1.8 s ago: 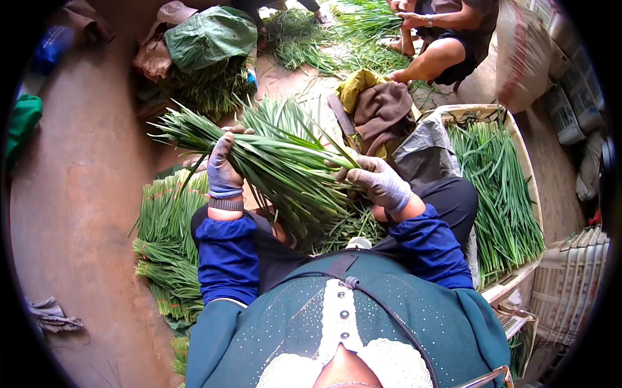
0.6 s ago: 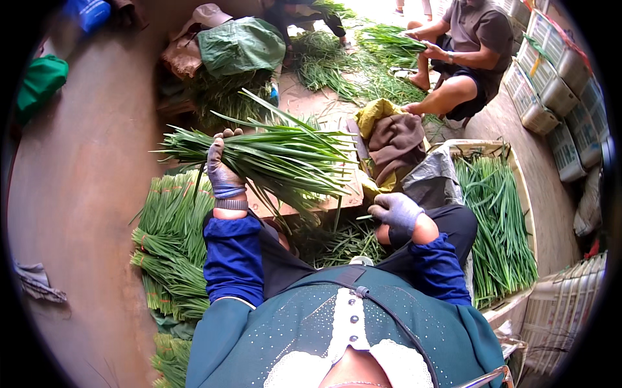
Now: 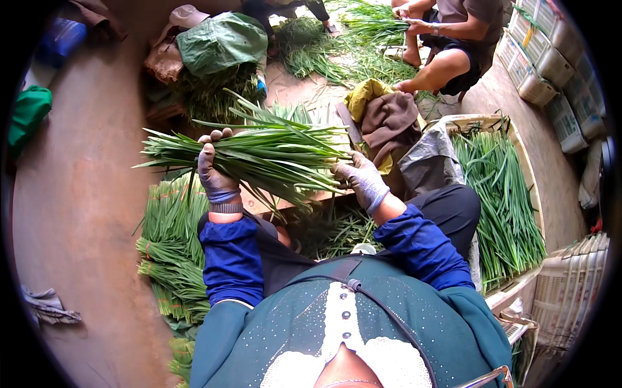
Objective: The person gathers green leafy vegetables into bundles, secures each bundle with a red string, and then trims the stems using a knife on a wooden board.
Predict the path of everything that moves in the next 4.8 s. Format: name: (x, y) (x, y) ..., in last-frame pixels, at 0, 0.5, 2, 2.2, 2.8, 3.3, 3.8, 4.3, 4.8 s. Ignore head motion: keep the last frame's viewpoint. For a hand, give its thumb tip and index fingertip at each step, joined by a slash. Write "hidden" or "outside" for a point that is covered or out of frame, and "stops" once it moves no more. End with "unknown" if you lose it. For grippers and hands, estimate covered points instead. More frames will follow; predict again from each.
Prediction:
bunch of green garlic chives: (253, 157) (245, 154) (232, 153) (229, 156) (231, 152) (234, 152) (245, 151) stops
left hand: (209, 148)/(207, 139) (202, 149)/(199, 140) (208, 147)/(202, 140) (204, 148)/(199, 142) (199, 148)/(197, 139) (198, 149)/(195, 140) (204, 150)/(202, 141) (195, 153)/(194, 143) (196, 150)/(198, 141)
right hand: (336, 165)/(335, 155) (363, 196)/(360, 188) (304, 197)/(303, 192) (316, 207)/(312, 205) (315, 210)/(318, 199) (314, 178)/(315, 170) (330, 181)/(334, 175) (364, 178)/(366, 160) (321, 174)/(314, 148)

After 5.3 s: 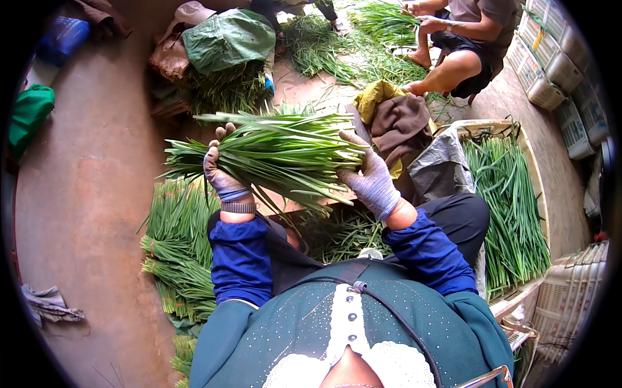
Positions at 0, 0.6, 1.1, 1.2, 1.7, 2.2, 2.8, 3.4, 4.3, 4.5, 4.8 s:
bunch of green garlic chives: (264, 153) (270, 151) (266, 152) (265, 151) (263, 153) (272, 156) (257, 154) (260, 161) (258, 164) (258, 166) (252, 152)
left hand: (214, 152)/(214, 144) (217, 148)/(218, 140) (220, 145)/(218, 137) (219, 147)/(217, 138) (215, 151)/(215, 141) (223, 147)/(224, 137) (199, 153)/(203, 131) (199, 160)/(200, 149) (193, 157)/(194, 144) (192, 157)/(192, 146) (185, 157)/(191, 136)
right hand: (341, 173)/(342, 134) (351, 171)/(352, 134) (352, 167)/(359, 138) (361, 158)/(372, 138) (362, 168)/(361, 160) (355, 168)/(353, 156) (374, 207)/(364, 196) (348, 172)/(342, 157) (362, 170)/(359, 164) (345, 166)/(336, 168) (363, 146)/(354, 152)

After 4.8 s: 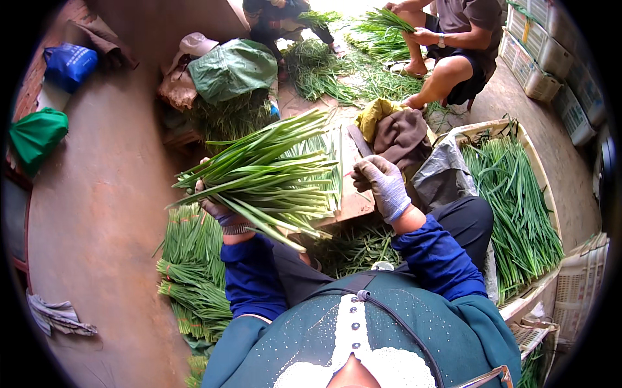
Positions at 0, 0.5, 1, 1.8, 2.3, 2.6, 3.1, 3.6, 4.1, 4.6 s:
bunch of green garlic chives: (260, 175) (265, 159) (264, 160) (262, 156) (266, 162) (265, 160) (270, 160) (265, 162) (284, 164) (297, 179)
left hand: (200, 181)/(204, 162) (208, 171)/(214, 152) (217, 169)/(217, 163) (217, 167)/(217, 164) (221, 166)/(223, 160) (224, 165)/(225, 158) (228, 164)/(230, 154) (227, 164)/(229, 153) (229, 164)/(230, 159) (247, 165)/(255, 158)
right hand: (362, 162)/(354, 168) (340, 157)/(336, 159) (371, 189)/(371, 185) (365, 211)/(361, 207) (337, 190)/(327, 185) (353, 187)/(348, 184) (364, 226)/(361, 205) (388, 231)/(389, 226) (330, 177)/(313, 172) (366, 165)/(356, 154)

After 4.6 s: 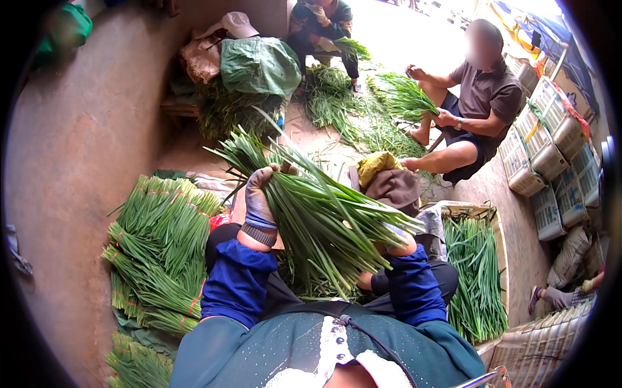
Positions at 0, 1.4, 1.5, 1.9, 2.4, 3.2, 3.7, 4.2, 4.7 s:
bunch of green garlic chives: (313, 204) (303, 212) (304, 208) (306, 203) (323, 198) (409, 212) (389, 205) (334, 203) (322, 196)
left hand: (270, 171)/(279, 168) (253, 165)/(264, 161) (253, 163)/(263, 159) (259, 163)/(265, 156) (329, 188)/(337, 177) (412, 245)/(400, 197) (389, 243)/(394, 198) (327, 178)/(331, 171) (286, 167)/(289, 167)
right hand: (371, 211)/(362, 198) (361, 210)/(356, 206) (367, 205)/(363, 204) (398, 227)/(399, 219) (356, 262)/(393, 209) (376, 229)/(379, 211) (369, 237)/(366, 220) (398, 206)/(392, 194) (404, 206)/(392, 183)

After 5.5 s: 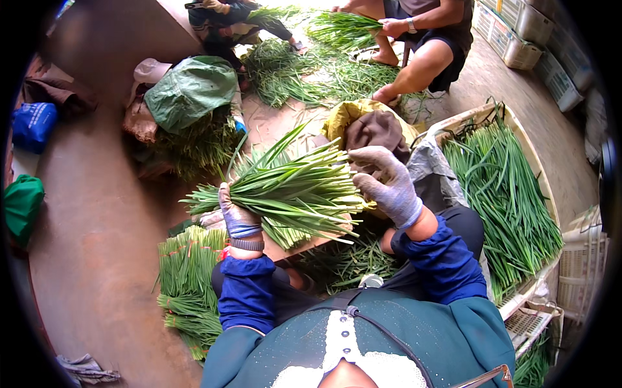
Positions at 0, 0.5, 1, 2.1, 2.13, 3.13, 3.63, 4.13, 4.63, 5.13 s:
bunch of green garlic chives: (282, 190) (270, 199) (227, 205) (247, 205) (247, 204) (247, 198) (271, 210) (271, 212) (227, 179) (240, 182)
left hand: (222, 186)/(234, 182) (218, 191)/(232, 185) (181, 217)/(190, 206) (196, 203)/(207, 191) (194, 203)/(206, 191) (193, 204)/(198, 198) (215, 195)/(222, 190) (220, 194)/(225, 188) (187, 202)/(198, 188) (192, 201)/(205, 187)
right hand: (356, 179)/(354, 158) (356, 180)/(358, 180) (450, 180)/(444, 178) (338, 194)/(340, 198) (341, 191)/(344, 196) (348, 246)/(339, 223) (354, 191)/(356, 187) (349, 182)/(354, 180) (341, 245)/(329, 226) (340, 236)/(333, 210)

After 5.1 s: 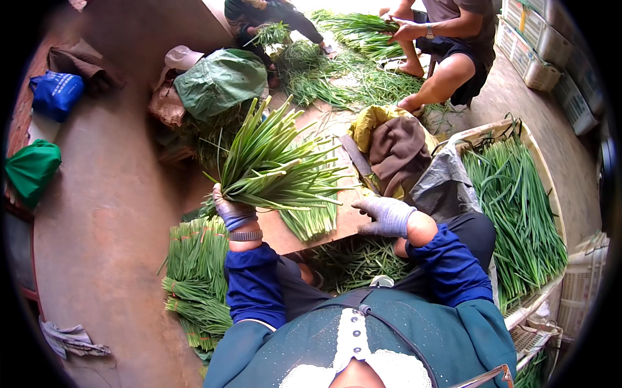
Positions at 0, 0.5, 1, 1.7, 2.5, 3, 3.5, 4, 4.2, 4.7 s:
bunch of green garlic chives: (267, 170) (282, 172) (297, 177) (289, 182) (259, 182) (384, 187) (383, 201) (324, 205) (309, 200) (314, 209)
left hand: (218, 183)/(233, 171) (223, 179)/(240, 166) (236, 171)/(252, 164) (227, 176)/(237, 168) (268, 180)/(266, 166) (371, 278)/(394, 276) (307, 233)/(321, 199) (308, 205)/(343, 190) (297, 199)/(327, 190) (319, 223)/(325, 206)
right hand: (361, 229)/(356, 205) (373, 185)/(377, 168) (389, 169)/(384, 165) (357, 202)/(347, 193) (320, 204)/(296, 202) (387, 194)/(365, 184) (390, 220)/(372, 199) (334, 228)/(327, 221) (343, 201)/(337, 198) (328, 174)/(337, 169)

